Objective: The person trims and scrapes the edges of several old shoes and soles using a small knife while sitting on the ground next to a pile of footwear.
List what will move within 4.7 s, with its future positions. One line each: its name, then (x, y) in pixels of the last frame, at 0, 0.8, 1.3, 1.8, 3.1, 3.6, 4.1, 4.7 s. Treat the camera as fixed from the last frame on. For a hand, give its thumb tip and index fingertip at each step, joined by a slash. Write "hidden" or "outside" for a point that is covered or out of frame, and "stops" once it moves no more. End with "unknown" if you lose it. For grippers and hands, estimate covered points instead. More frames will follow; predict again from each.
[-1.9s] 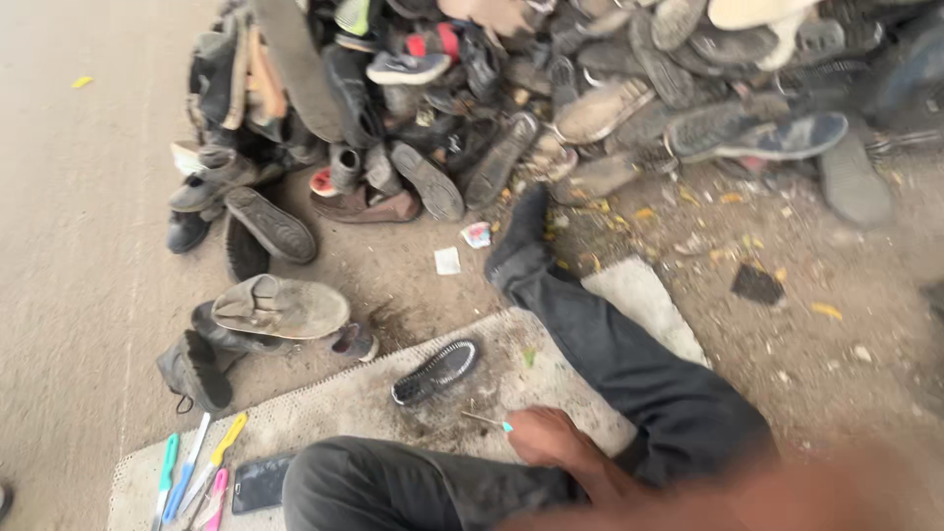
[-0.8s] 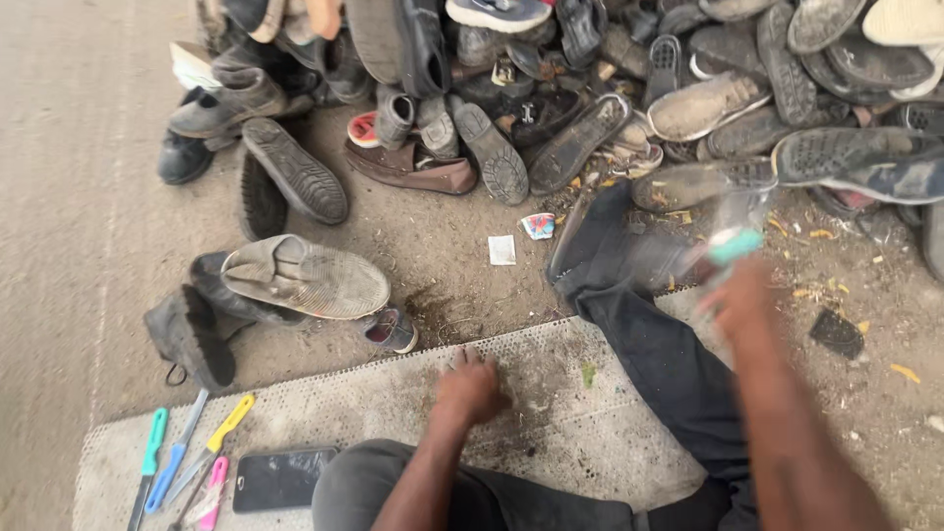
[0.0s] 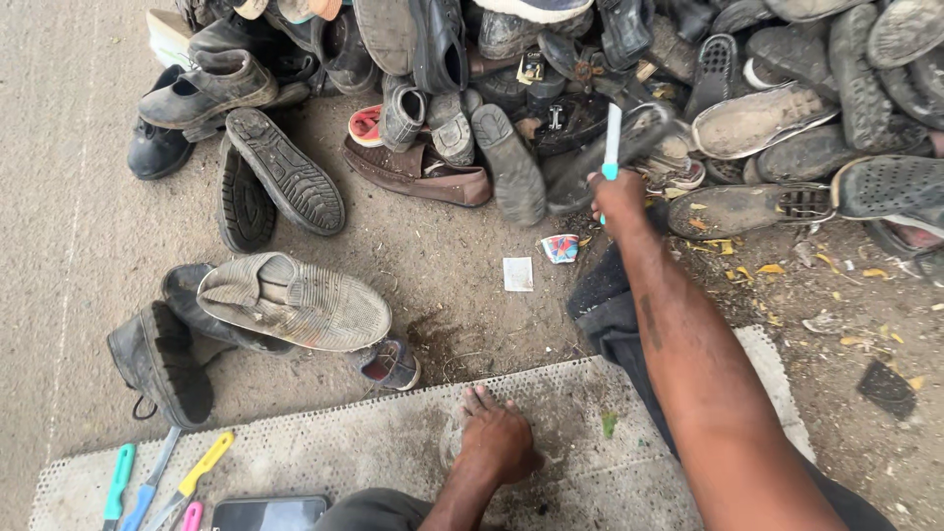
teal-handled knife: (611, 159) (618, 352) (623, 505) (587, 463) (555, 431) (561, 438) (572, 451) (590, 465)
long dark worn sole: (608, 156) outside hidden hidden hidden hidden hidden hidden
beige knit shoe: (293, 302) (313, 290) (357, 315) (482, 350) stops
small gray child's shoe: (386, 364) (386, 364) (386, 364) (377, 375) (569, 417) (560, 400) stops
left hand: (537, 459)/(503, 399) (343, 316)/(333, 322) (385, 339)/(386, 338) (433, 368)/(415, 366) (558, 460)/(543, 436) (541, 429)/(536, 431) (551, 446)/(550, 447) (555, 435)/(556, 428)
right hand: (592, 175)/(597, 174) (769, 357)/(780, 342) (612, 507)/(608, 497) (588, 488)/(590, 478) (568, 457)/(570, 452) (571, 465)/(575, 468) (575, 475)/(584, 467) (589, 480)/(599, 485)

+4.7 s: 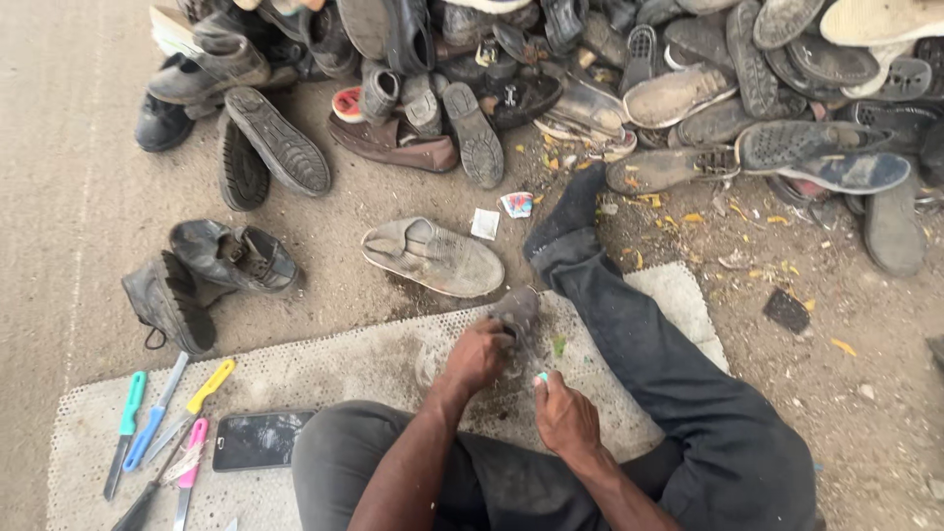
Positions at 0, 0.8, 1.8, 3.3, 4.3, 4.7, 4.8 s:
teal-handled knife: (538, 373) (515, 366) (524, 396) (536, 379) (525, 399) (530, 378) (530, 378)
left hand: (509, 352)/(511, 347) (498, 363)/(499, 362) (502, 356)/(506, 346) (522, 349)/(515, 349) (531, 336)/(525, 347) (523, 358)/(525, 350) (526, 356)/(528, 347)
right hand: (537, 383)/(547, 390) (522, 378)/(529, 385) (524, 403)/(531, 408) (534, 379)/(533, 396) (519, 407)/(514, 425) (524, 383)/(519, 400) (524, 381)/(520, 400)

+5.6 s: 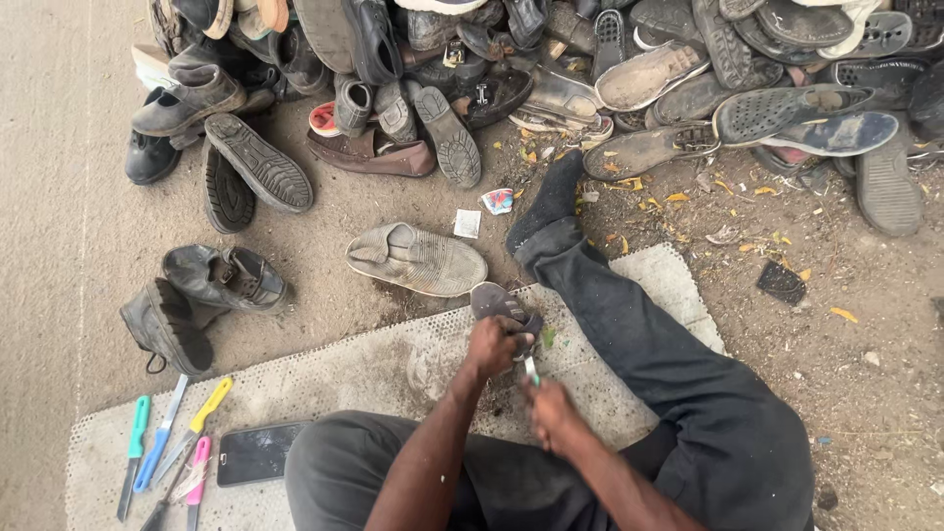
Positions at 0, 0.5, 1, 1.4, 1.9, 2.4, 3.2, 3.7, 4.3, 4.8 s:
teal-handled knife: (531, 373) (527, 375) (523, 383) (534, 380) (532, 372) (523, 367) (535, 367) (527, 387) (523, 403) (525, 417)
small gray child's shoe: (504, 314) (501, 314) (499, 311) (500, 314) (511, 330) (507, 333) (509, 329) (501, 326) (498, 326) (500, 336)
left hand: (528, 336)/(527, 337) (529, 332)/(524, 327) (527, 314)/(515, 319) (515, 343)/(513, 340) (515, 347)/(511, 347) (508, 342)/(504, 345) (511, 336)/(505, 346) (507, 330)/(505, 331) (498, 320)/(499, 325) (490, 317)/(493, 321)
right hand: (530, 381)/(521, 395) (521, 386)/(516, 398) (516, 385)/(510, 401) (524, 384)/(526, 399) (528, 382)/(536, 389) (518, 377)/(522, 386) (530, 367)/(527, 387) (521, 396)/(528, 407) (517, 405)/(520, 414) (516, 418)/(520, 430)

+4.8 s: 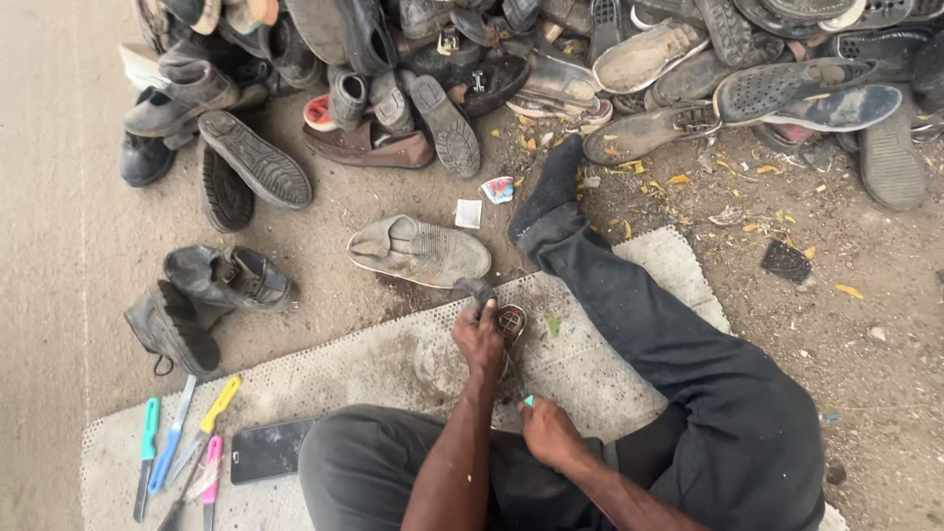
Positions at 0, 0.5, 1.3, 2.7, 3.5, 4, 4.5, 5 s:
teal-handled knife: (528, 398) (542, 375) (520, 353) (513, 374) (514, 391) (530, 364) (528, 367) (525, 369)
small gray child's shoe: (500, 320) (501, 327) (499, 313) (494, 317) (480, 312) (485, 346) (467, 339) (467, 336)
left hand: (490, 301)/(493, 305) (512, 322)/(508, 318) (504, 310)/(500, 307) (497, 301)/(494, 305) (480, 293)/(480, 302) (479, 323)/(446, 307) (511, 337)/(508, 329) (505, 322)/(501, 320)
right hand: (519, 400)/(523, 411) (539, 379)/(549, 390) (519, 359)/(526, 380) (513, 381)/(517, 404) (508, 395)/(510, 418) (526, 370)/(537, 373) (530, 380)/(540, 390) (524, 383)/(530, 389)

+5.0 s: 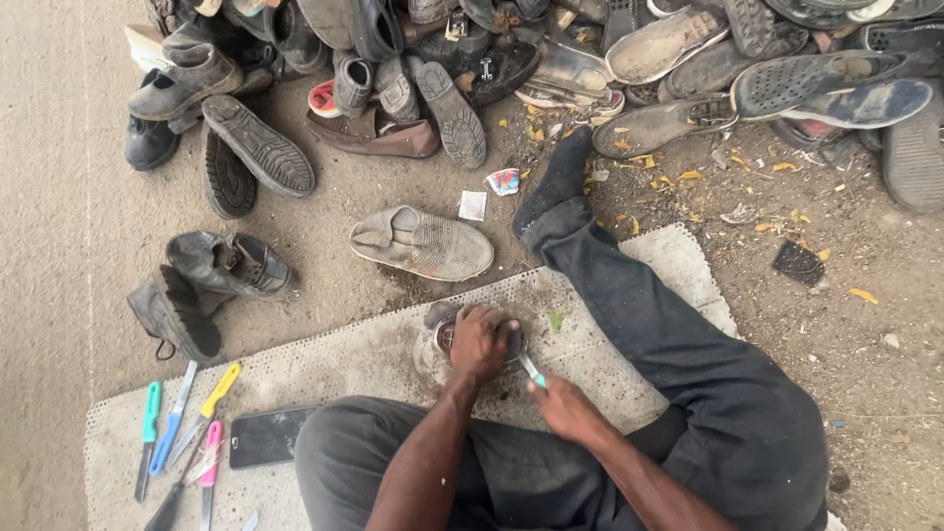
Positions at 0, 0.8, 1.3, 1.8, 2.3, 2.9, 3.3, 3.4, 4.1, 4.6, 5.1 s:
teal-handled knife: (533, 370) (531, 357) (528, 351) (523, 354) (518, 368) (513, 381) (506, 405) (506, 404) (564, 371) (563, 349) (574, 337)
small gray child's shoe: (475, 335) (460, 339) (459, 341) (465, 340) (469, 342) (473, 342) (477, 342) (478, 340) (488, 355) (488, 355) (540, 372)
left hand: (514, 322)/(510, 320) (494, 305)/(483, 318) (514, 330)/(502, 312) (510, 316)/(506, 307) (508, 310)/(506, 304) (509, 309)/(508, 302) (506, 305)/(502, 298) (501, 302)/(498, 296) (355, 316)/(360, 317) (587, 368)/(549, 337) (518, 404)/(514, 344)
right hand: (531, 384)/(538, 391) (525, 365)/(536, 377) (526, 359)/(541, 376) (526, 364)/(534, 381) (521, 377)/(528, 398) (517, 392)/(522, 412) (512, 418)/(527, 441) (513, 416)/(529, 440) (558, 381)/(567, 387) (561, 366)/(572, 365) (563, 356)/(561, 363)

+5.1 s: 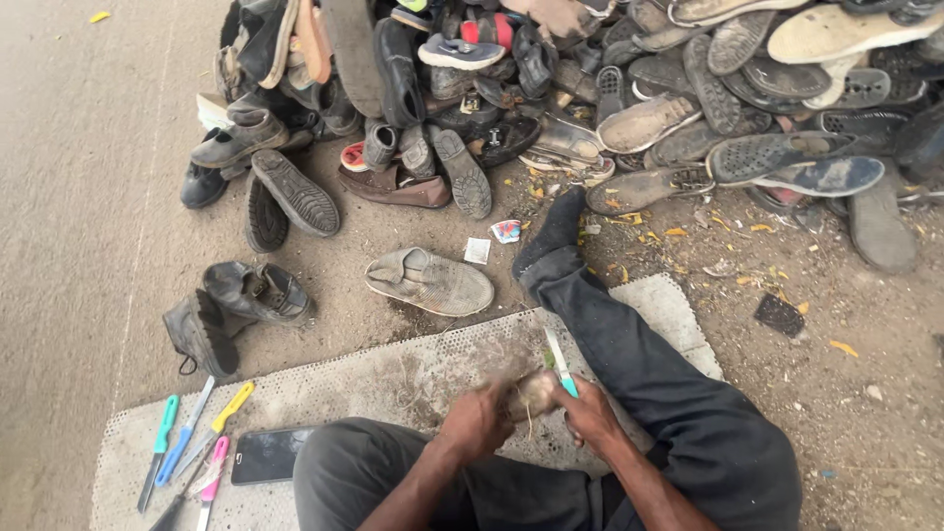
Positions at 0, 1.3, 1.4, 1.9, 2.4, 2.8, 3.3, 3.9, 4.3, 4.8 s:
teal-handled knife: (562, 369) (532, 342) (526, 369) (512, 408) (566, 344) (554, 337) (524, 374) (472, 340) (474, 346) (489, 363)
beige knit shoe: (429, 282) (464, 327) (462, 345) (466, 357) (480, 360) (478, 350) (467, 324) (471, 317) stops
left hand: (508, 427)/(507, 371) (446, 310)/(442, 315) (456, 321)/(449, 320) (447, 355)/(446, 346) (468, 373)/(464, 359) (469, 350)/(461, 348) (466, 358)/(463, 354) (473, 354)/(470, 346) stops
right hand: (551, 385)/(550, 394) (502, 363)/(520, 357) (503, 389)/(521, 380) (520, 409)/(522, 394) (550, 365)/(560, 364) (545, 358)/(554, 350) (522, 378)/(529, 375) (481, 354)/(491, 354) (486, 359)/(494, 363) (493, 372)/(501, 374)

